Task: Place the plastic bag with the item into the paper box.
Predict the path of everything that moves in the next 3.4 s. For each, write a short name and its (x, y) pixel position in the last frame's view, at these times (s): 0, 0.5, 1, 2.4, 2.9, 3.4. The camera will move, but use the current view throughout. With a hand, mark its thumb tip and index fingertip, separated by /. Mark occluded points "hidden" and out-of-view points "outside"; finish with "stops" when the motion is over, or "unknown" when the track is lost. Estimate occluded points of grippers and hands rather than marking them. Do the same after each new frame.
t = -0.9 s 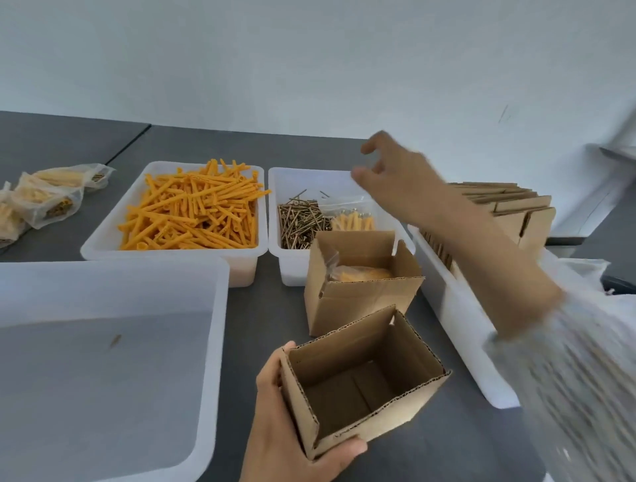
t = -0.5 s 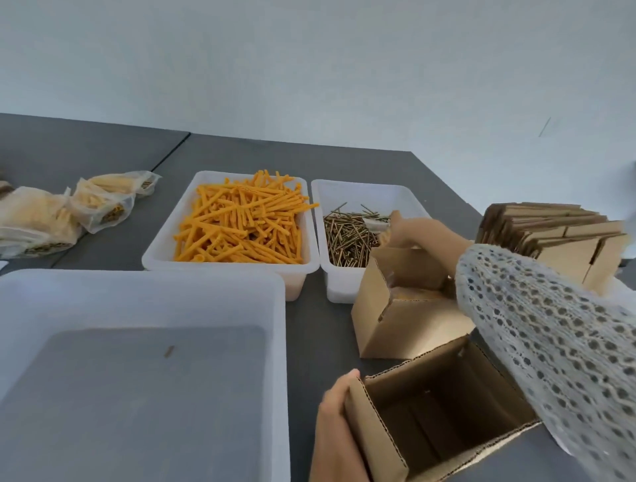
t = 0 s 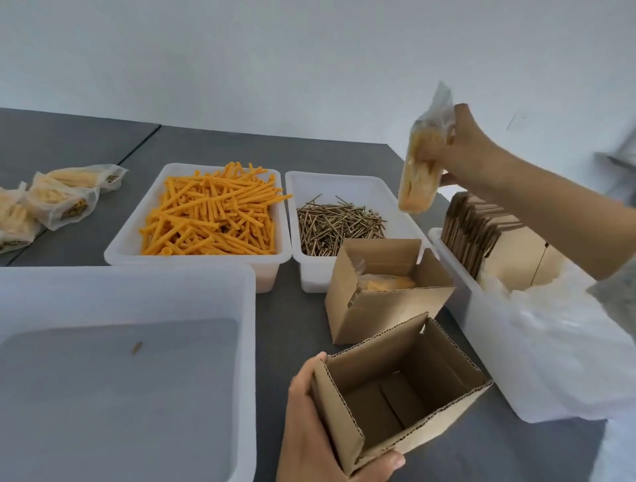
clear plastic bag of yellow wall plugs: (425, 154) (431, 335) (424, 340) (359, 403) (383, 396) (387, 342)
open small cardboard box: (389, 408) (383, 414) (396, 409) (382, 401) (398, 385) (422, 339)
right hand: (412, 144)/(427, 126) (413, 347)/(410, 280) (407, 355)/(411, 285) (390, 408)/(369, 437) unknown

